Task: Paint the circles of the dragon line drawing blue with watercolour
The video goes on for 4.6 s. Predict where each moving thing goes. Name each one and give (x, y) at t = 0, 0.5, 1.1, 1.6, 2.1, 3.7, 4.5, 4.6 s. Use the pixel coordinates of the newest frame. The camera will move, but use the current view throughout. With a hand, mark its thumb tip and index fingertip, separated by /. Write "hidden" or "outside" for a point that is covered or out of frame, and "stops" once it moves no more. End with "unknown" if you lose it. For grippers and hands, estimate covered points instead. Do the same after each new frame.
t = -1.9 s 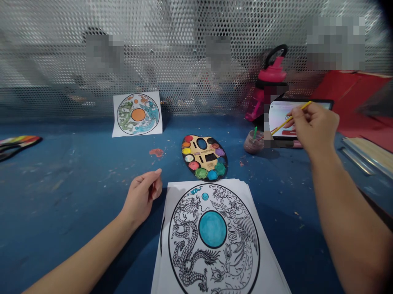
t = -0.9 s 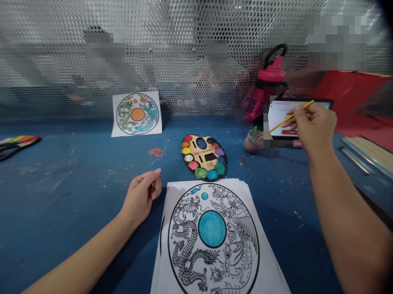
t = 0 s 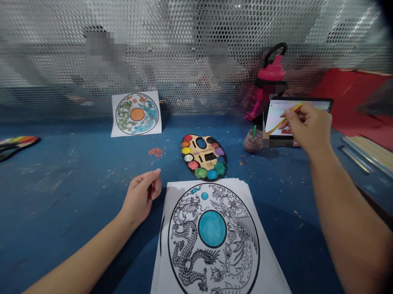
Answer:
yellow paintbrush: (282, 123) (287, 118) (286, 120) (286, 119) (285, 121) hidden (292, 160) (299, 158)

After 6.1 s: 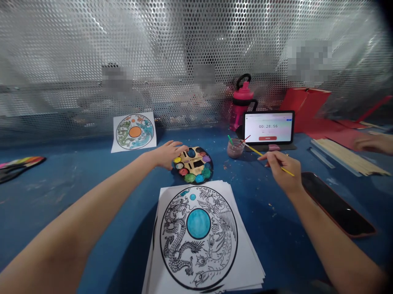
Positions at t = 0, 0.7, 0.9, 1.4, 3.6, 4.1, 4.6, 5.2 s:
yellow paintbrush: (269, 159) (270, 159) (270, 159) (266, 160) (269, 160) (266, 160) (283, 159) (241, 168)
oval watercolour palette: (193, 165) (199, 163) (200, 161) (202, 166) (198, 171) stops
left hand: (171, 168)/(188, 151) (181, 173)/(196, 154) (188, 176)/(195, 155) (192, 183)/(196, 160) unknown
right hand: (269, 154)/(260, 158) (270, 154)/(262, 158) (270, 154)/(261, 158) (264, 156)/(258, 160) (267, 155)/(261, 157) (263, 157)/(259, 159) (284, 150)/(275, 156) (230, 155)/(238, 168)

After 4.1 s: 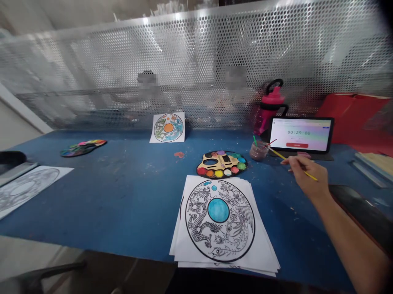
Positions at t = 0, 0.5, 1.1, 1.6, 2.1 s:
yellow paintbrush: (292, 163) (311, 163) (264, 162) (235, 169) (235, 171)
right hand: (288, 160)/(284, 162) (313, 154)/(303, 160) (255, 150)/(262, 163) (228, 162)/(234, 170) (228, 164)/(233, 174)

